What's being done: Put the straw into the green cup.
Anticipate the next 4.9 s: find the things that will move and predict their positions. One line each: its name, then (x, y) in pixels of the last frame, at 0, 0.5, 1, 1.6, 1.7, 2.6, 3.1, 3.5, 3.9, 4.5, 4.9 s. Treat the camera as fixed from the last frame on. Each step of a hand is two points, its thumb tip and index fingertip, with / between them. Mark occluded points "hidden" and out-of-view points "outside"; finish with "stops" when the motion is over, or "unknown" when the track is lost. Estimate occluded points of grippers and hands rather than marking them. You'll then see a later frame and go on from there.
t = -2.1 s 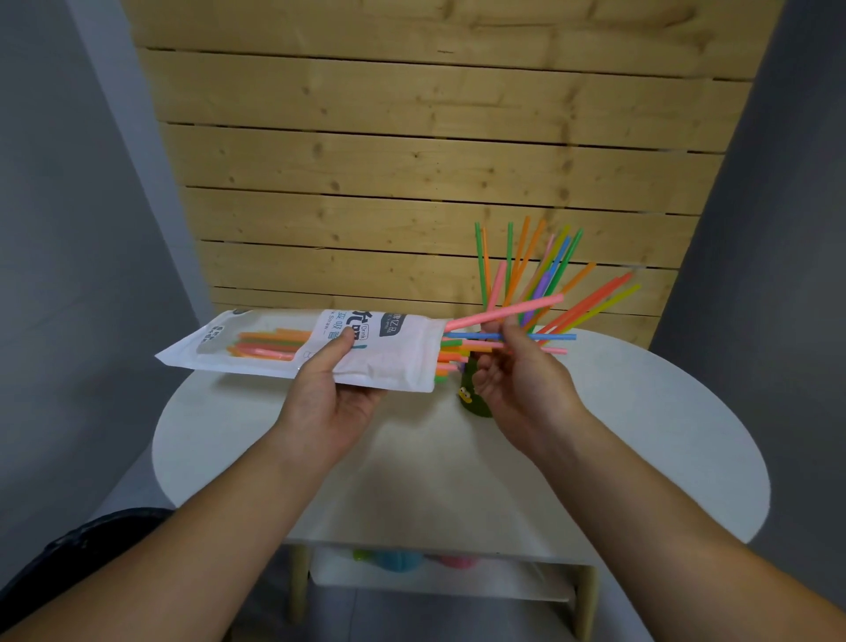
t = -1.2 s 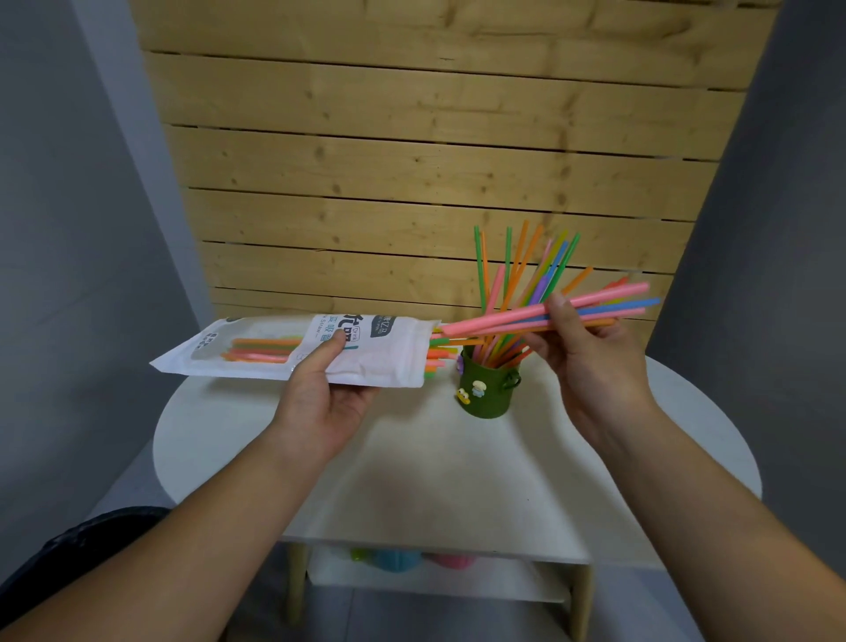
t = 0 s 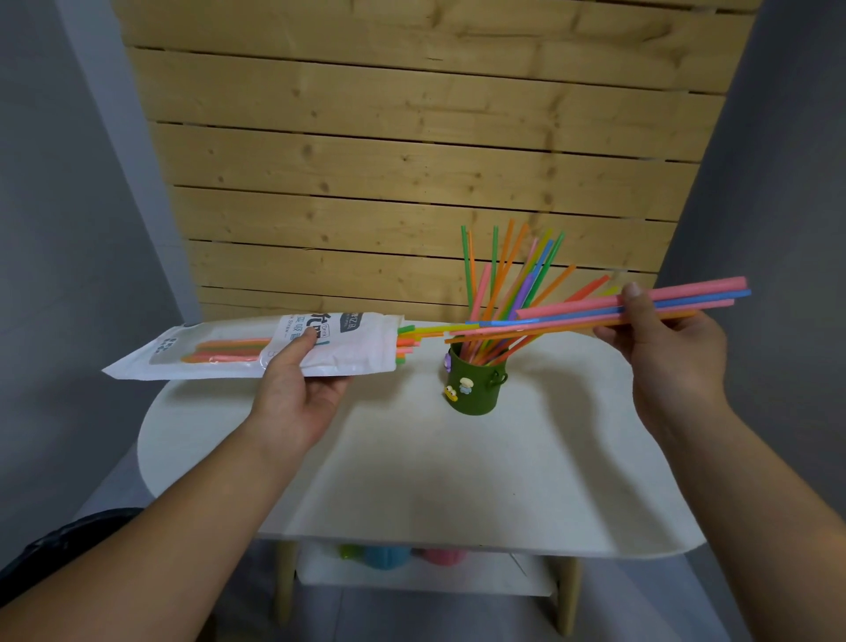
white plastic straw bag: (264, 347) (269, 345) (270, 343) (276, 342) (277, 341) (296, 335) (291, 339) (277, 338) (271, 337) (273, 343) (265, 346)
bunch of pink, blue and orange straws: (611, 308) (567, 303) (529, 317) (535, 329) stops
bunch of green, orange and yellow straws: hidden hidden hidden hidden hidden (445, 353) (443, 349) (442, 343) (436, 336) (489, 320) (590, 323)
left hand: (328, 330)/(326, 320) (336, 330)/(334, 323) (332, 329)/(332, 321) (339, 327)/(339, 320) (339, 326)/(341, 318) (357, 328)/(361, 315) (351, 329)/(355, 320) (336, 324)/(337, 314) (330, 321)/(332, 313) (334, 329)/(336, 320) (330, 329)/(330, 321)
right hand: (637, 284)/(621, 297) (575, 277)/(569, 292) (514, 324)/(519, 323) (498, 339)/(526, 361) (497, 343)/(509, 386) (464, 356)/(460, 353) (489, 359)/(485, 358) (511, 311)/(493, 333) (462, 334)/(445, 355) (519, 309)/(504, 318) (630, 299)/(609, 308)

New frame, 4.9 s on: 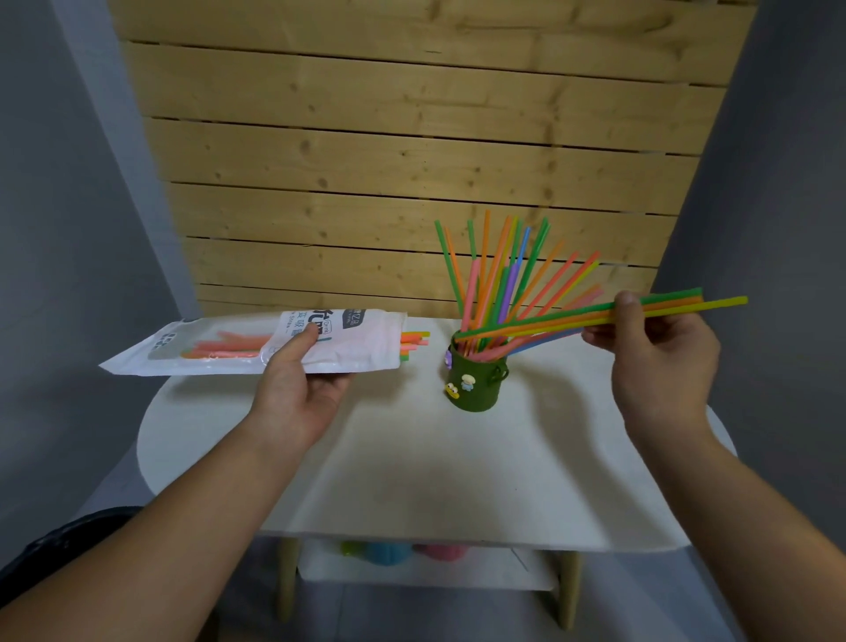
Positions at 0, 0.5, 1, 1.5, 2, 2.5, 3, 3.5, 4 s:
white plastic straw bag: (264, 343) (279, 341) (283, 340) (286, 340) (285, 339) (301, 335) (289, 340) (292, 340) (279, 343)
bunch of green, orange and yellow straws: (592, 316) (556, 316) (531, 311) (534, 312) (545, 324) (545, 324) (545, 324) (545, 324) hidden
bunch of pink, yellow and orange straws: hidden hidden hidden hidden hidden (442, 366) (440, 340) (444, 343) (496, 318)
left hand: (330, 325)/(330, 317) (346, 328)/(345, 319) (345, 328)/(347, 320) (348, 327)/(350, 319) (349, 328)/(352, 320) (361, 328)/(366, 316) (348, 328)/(350, 316) (349, 329)/(349, 317) (340, 330)/(337, 321)
right hand: (632, 292)/(610, 302) (558, 295)/(553, 313) (534, 294)/(532, 306) (522, 306)/(521, 307) (497, 347)/(515, 379) (449, 362)/(445, 363) (490, 345)/(487, 346) (449, 340)/(438, 349) (535, 300)/(510, 313)

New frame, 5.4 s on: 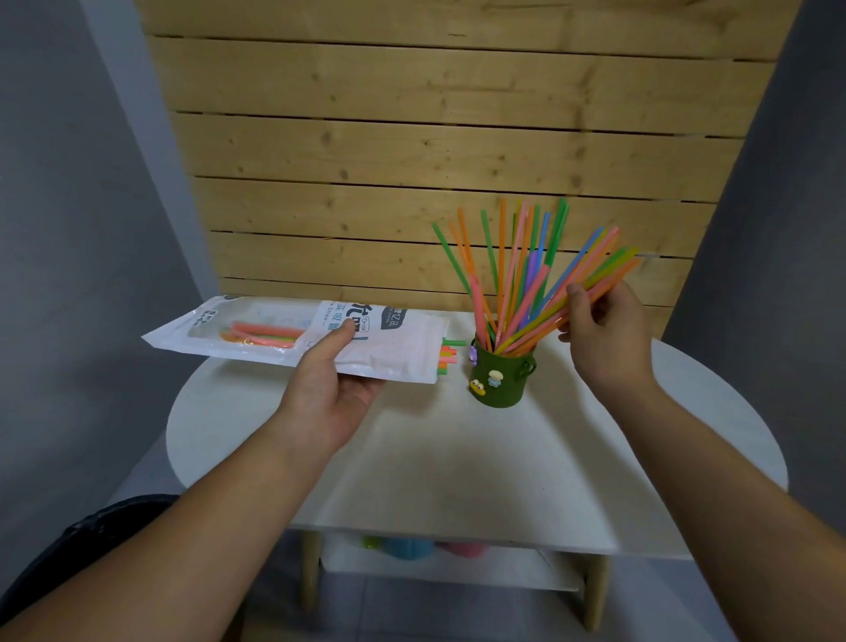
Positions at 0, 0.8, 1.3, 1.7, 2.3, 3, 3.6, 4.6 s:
white plastic straw bag: (305, 336) (326, 319) (327, 320) (314, 330) (315, 333) (318, 337) (291, 339) (303, 340)
bunch of pink, yellow and orange straws: (566, 304) (588, 304) stops
bunch of green and red straws: hidden (469, 373) (474, 372) (473, 357) (472, 346) (486, 330) (593, 319) (614, 315)
left hand: (366, 324)/(368, 316) (386, 318)/(394, 304) (387, 321)/(393, 306) (378, 321)/(379, 310) (375, 321)/(375, 311) (374, 320)/(376, 311) (359, 325)/(359, 314) (367, 326)/(365, 315)
right hand: (572, 280)/(565, 295) (500, 337)/(474, 360) (477, 357)/(470, 363) (500, 337)/(494, 347) (505, 325)/(496, 334) (513, 308)/(484, 311) (661, 293)/(626, 302) (685, 282)/(654, 294)

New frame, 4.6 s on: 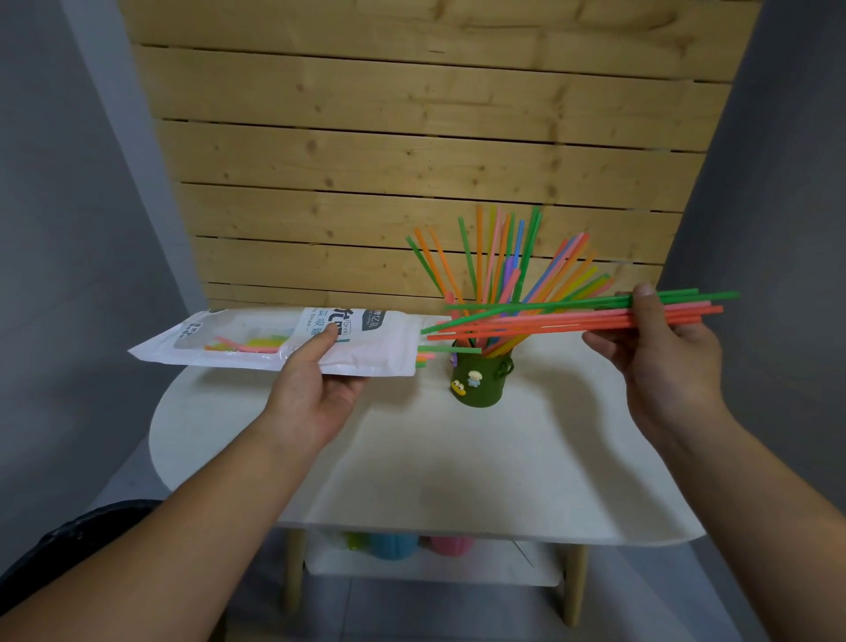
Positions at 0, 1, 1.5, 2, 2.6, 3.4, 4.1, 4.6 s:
white plastic straw bag: (287, 342) (283, 340) (284, 340) (286, 340) (293, 327) (298, 325) (299, 340) (268, 340)
bunch of green and red straws: (579, 315) (595, 297) (531, 308) (531, 308) (546, 305) stops
bunch of green, pink and yellow straws: hidden hidden hidden hidden (443, 370) (443, 373) (452, 356) (507, 322)
left hand: (350, 328)/(348, 318) (346, 328)/(344, 319) (345, 329)/(345, 322) (347, 327)/(347, 318) (357, 321)/(357, 308) (360, 320)/(362, 305) (358, 326)/(357, 314) (332, 323)/(331, 314)
right hand: (644, 285)/(617, 296) (633, 261)/(618, 278) (538, 272)/(544, 303) (530, 308)/(536, 305) (465, 341)/(446, 365) (445, 376)/(442, 374) (452, 332)/(435, 343) (552, 301)/(536, 309)

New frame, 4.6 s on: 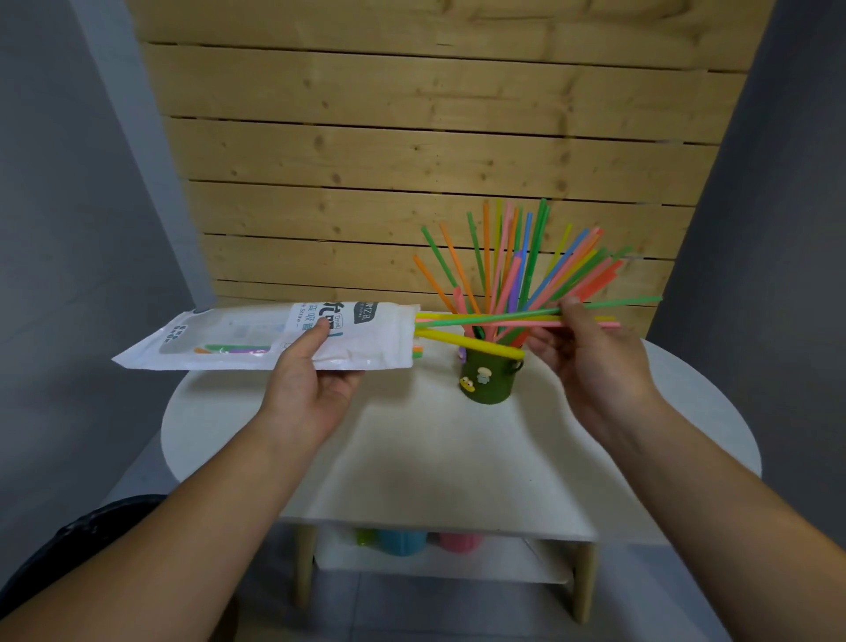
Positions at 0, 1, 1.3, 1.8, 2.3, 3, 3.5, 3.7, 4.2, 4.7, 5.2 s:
white plastic straw bag: (278, 336) (273, 343) (275, 342) (285, 340) (287, 340) (283, 342) (276, 338) (283, 338) (293, 337) (297, 303) (284, 304)
bunch of green, pink and yellow straws: (518, 318) (609, 304) (621, 294) (556, 302) (544, 300) (543, 295) (543, 295) hidden hidden hidden hidden
thick yellow straw: (443, 338) (459, 375) (462, 376) (469, 377) (471, 379) (461, 374) (521, 335) (560, 313) (528, 328) stops
bunch of green, orange and pink straws: hidden hidden hidden hidden hidden (313, 359) (303, 352) (312, 354) (322, 355) (318, 333) (365, 357)
left hand: (341, 320)/(340, 310) (341, 329)/(338, 317) (343, 327)/(342, 316) (352, 328)/(350, 318) (354, 327)/(352, 318) (349, 328)/(348, 318) (340, 322)/(338, 312) (348, 324)/(346, 314) (359, 327)/(358, 315) (375, 322)/(371, 303) (361, 321)/(357, 302)
right hand: (564, 296)/(548, 304) (655, 274)/(627, 286) (658, 258)/(632, 279) (543, 289)/(540, 302) (507, 309)/(516, 314) (443, 377)/(449, 373) (524, 326)/(522, 329) (565, 298)/(565, 304) (508, 339)/(520, 350) (481, 353)/(431, 386) (438, 377)/(436, 378)

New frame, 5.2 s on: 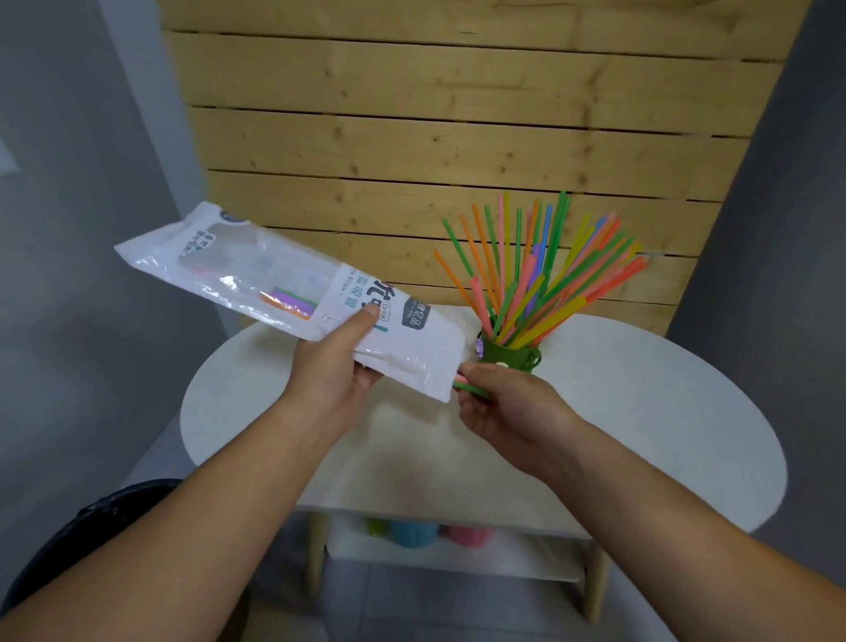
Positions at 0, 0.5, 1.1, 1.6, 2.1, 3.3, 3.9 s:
white plastic straw bag: (304, 294) (308, 328) (309, 330) (282, 331) (287, 332) (290, 331) (297, 327)
bunch of green, orange and pink straws: (383, 348) (437, 355) (463, 337) (550, 322) (567, 317) (571, 313) (566, 310)
purple and pink straw pair: hidden hidden hidden hidden (429, 329) (438, 333) (447, 336)
left hand: (380, 313)/(376, 293) (376, 326)/(377, 315) (376, 324)/(375, 313) (354, 320)/(348, 308) (355, 321)/(351, 310) (357, 321)/(359, 313) (364, 319)/(364, 308)
right hand: (457, 370)/(454, 372) (498, 324)/(478, 343) (501, 314)/(486, 322) (607, 304)/(592, 309) (633, 297)/(618, 302) (566, 287)/(568, 296) (541, 324)/(596, 314)

